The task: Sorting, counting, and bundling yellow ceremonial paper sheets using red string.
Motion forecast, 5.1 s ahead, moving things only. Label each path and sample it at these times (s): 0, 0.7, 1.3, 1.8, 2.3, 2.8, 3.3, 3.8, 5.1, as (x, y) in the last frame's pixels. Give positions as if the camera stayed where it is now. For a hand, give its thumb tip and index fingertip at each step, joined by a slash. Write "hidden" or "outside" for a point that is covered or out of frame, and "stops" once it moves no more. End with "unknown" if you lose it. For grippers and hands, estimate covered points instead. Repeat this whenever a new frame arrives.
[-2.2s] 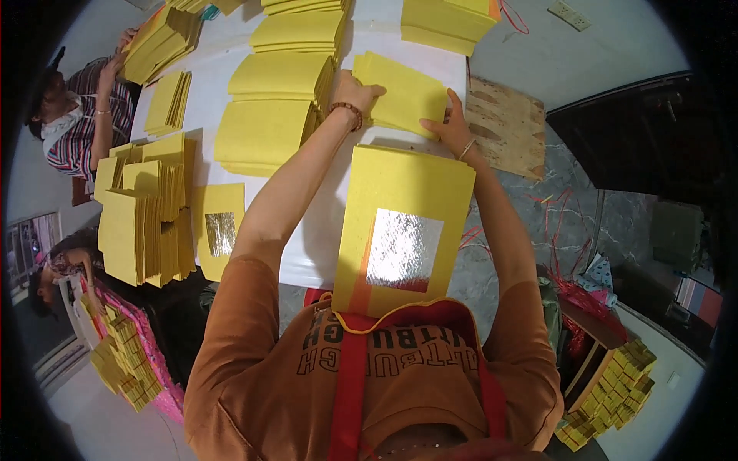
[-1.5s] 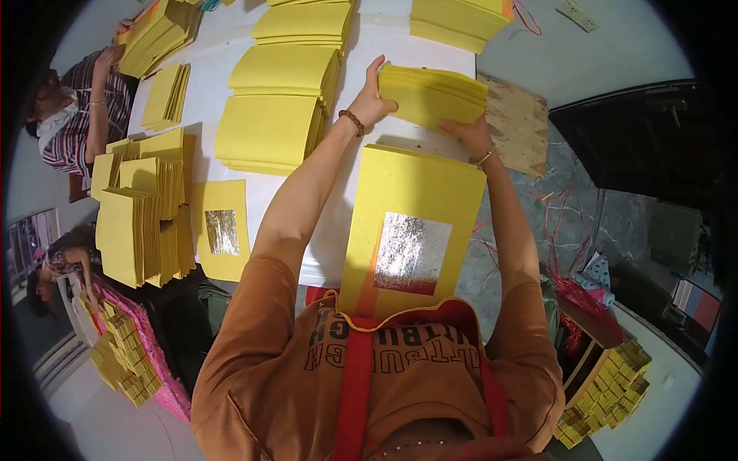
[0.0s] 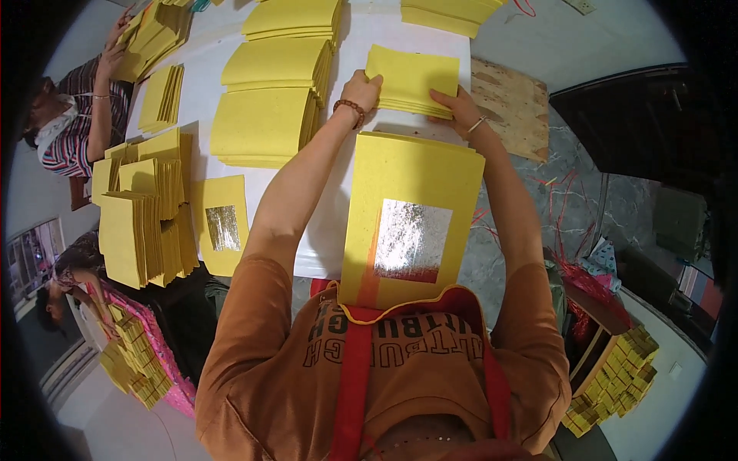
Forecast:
bunch of yellow foil paper sheets: (413, 225) (413, 225) (413, 225) (413, 225) (413, 225) (413, 225) (413, 225) (415, 231) (405, 260)
left hand: (382, 76)/(368, 78) (395, 77)/(380, 48) (414, 103)/(413, 69) (385, 55)/(394, 45) (353, 182)/(373, 169) (332, 191)/(354, 168) (369, 296)/(379, 276) (367, 293)/(373, 281) (366, 287)/(369, 273)
right hand: (430, 90)/(433, 86) (426, 94)/(434, 70) (431, 96)/(430, 76) (515, 140)/(497, 120) (465, 186)/(457, 166) (499, 203)/(488, 172) (442, 284)/(443, 262) (433, 296)/(433, 269) (440, 286)/(440, 273)

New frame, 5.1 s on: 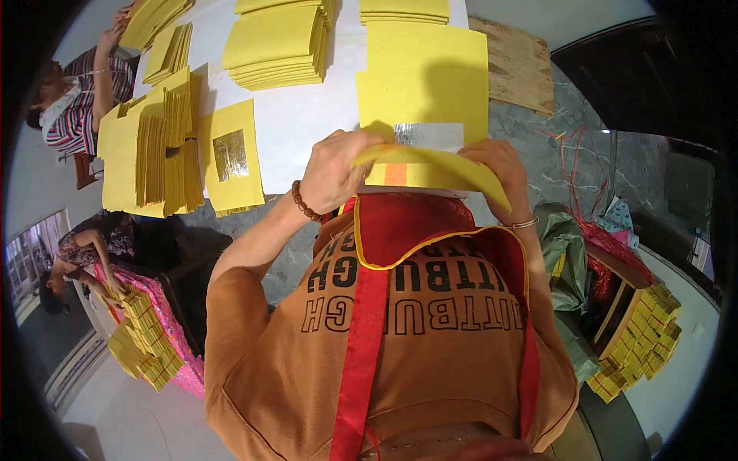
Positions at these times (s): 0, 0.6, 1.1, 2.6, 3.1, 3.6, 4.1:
bunch of yellow foil paper sheets: (424, 138) (426, 114) (431, 108) outside outside stops
left hand: (384, 162)/(387, 144) (384, 111)/(377, 101) (390, 111)/(380, 61) outside (403, 24)/(411, 4) (416, 23)/(412, 2) (407, 94)/(413, 64)
right hand: (465, 175)/(463, 155) (470, 134)/(473, 114) (467, 129)/(472, 110) (470, 145)/(478, 113) (470, 151)/(480, 119) (478, 148)/(493, 107) (474, 149)/(472, 127)

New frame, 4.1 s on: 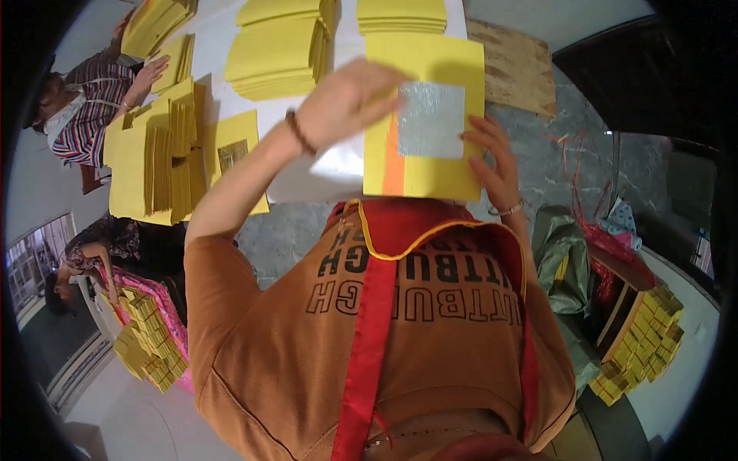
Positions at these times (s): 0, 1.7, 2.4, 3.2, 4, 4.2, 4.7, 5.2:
bunch of yellow foil paper sheets: (424, 116) (429, 119) (431, 136) (427, 129) (426, 132) (440, 111) (398, 6) (399, 7)
left hand: (401, 108)/(407, 78) (381, 153)/(388, 119) (379, 152)/(381, 145) (379, 144)/(386, 124) (424, 170)/(444, 140) (406, 125)/(433, 100) (396, 24)/(407, 5) (411, 29)/(407, 8)
right hand: (469, 159)/(467, 136) (472, 145)/(471, 126) (478, 166)/(477, 155) (473, 148)/(473, 141) (466, 163)/(474, 135) (505, 148)/(497, 131) (500, 146)/(485, 128) (485, 154)/(491, 123)

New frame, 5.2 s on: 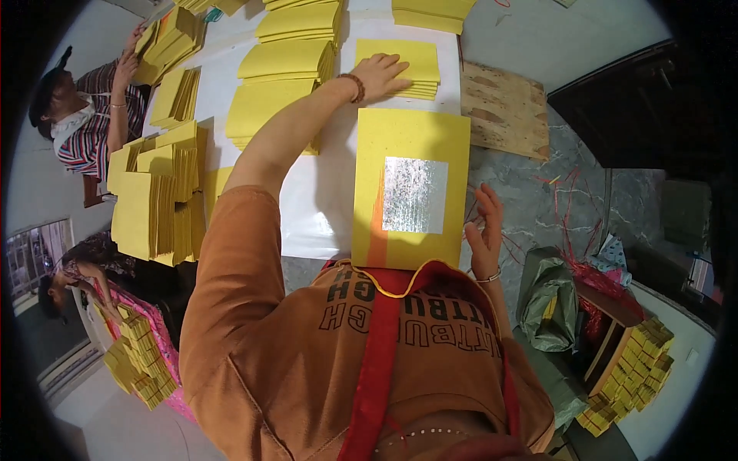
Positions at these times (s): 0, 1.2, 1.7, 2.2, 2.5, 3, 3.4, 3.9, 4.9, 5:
bunch of yellow foil paper sheets: (412, 190) (413, 187) (414, 185) (414, 182) (414, 184) (415, 185) (419, 179) (413, 211) (409, 193) (411, 193)
left hand: (408, 86)/(406, 61) (377, 246)/(378, 238) (375, 237)/(378, 235) (372, 232)/(377, 232) (374, 235)/(374, 236) (373, 236)/(371, 239) (363, 230)/(386, 208) (361, 240)/(365, 227) (366, 203)/(373, 174) (361, 202)/(374, 174)
right hand: (467, 225)/(476, 193) (461, 213)/(456, 203) (466, 210)/(458, 202) (477, 210)/(460, 201) (484, 211)/(458, 202) (486, 215)/(460, 202) (459, 220)/(458, 207) (457, 250)/(457, 240) (445, 211)/(453, 199) (444, 210)/(454, 197)

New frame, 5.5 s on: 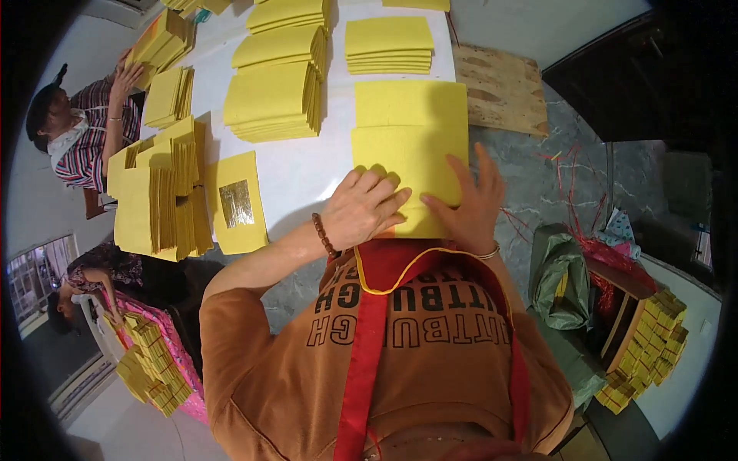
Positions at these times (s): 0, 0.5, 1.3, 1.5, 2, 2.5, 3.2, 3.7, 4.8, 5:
stack of folded yellow paper: (389, 45) (389, 45) (389, 45) (389, 45) (391, 47) (384, 45) (399, 33) (402, 42) (397, 24) (400, 22)
bunch of yellow foil paper sheets: (409, 169) (411, 164) (383, 38) (386, 40) hidden hidden hidden hidden hidden hidden
left hand: (391, 214)/(408, 191) (393, 204)/(418, 174) (375, 59)/(386, 41) (376, 62)/(388, 44) (369, 48)/(351, 46) (360, 42)/(346, 43) (381, 43)/(352, 13) (381, 43)/(369, 35) (372, 26)/(349, 23) (378, 35)/(351, 13)
right hand: (446, 185)/(460, 159) (458, 197)/(450, 172) (474, 67)/(466, 62) (442, 45)/(441, 49) (417, 51)/(423, 49) (415, 50)/(413, 48) (424, 50)/(434, 24) (423, 50)/(428, 37) (422, 25)/(415, 24) (419, 45)/(420, 26)

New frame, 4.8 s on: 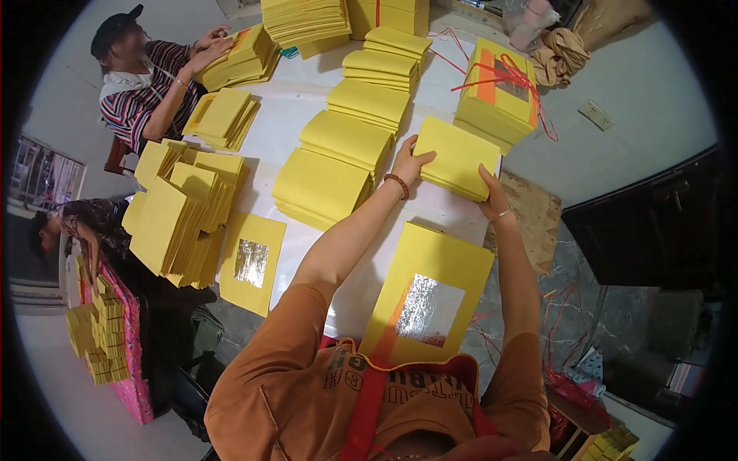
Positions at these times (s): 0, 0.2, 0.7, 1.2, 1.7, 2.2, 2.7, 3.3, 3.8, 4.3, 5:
left hand: (435, 154)/(416, 136) (438, 166)/(423, 131) (437, 160)/(415, 142) (430, 143)/(408, 133) (430, 148)/(410, 136) (404, 130)/(390, 130) (376, 262)/(389, 249) (377, 292)/(381, 265) (376, 349)/(391, 335) (382, 333)/(381, 327) (381, 321)/(381, 322)
right hand: (478, 169)/(472, 161) (468, 186)/(475, 166) (473, 173)/(483, 163) (464, 156)/(467, 152) (461, 156)/(477, 160) (510, 174)/(511, 173) (477, 299)/(470, 278) (498, 324)/(501, 291) (454, 355)/(443, 328) (469, 350)/(446, 322) (456, 354)/(449, 324)

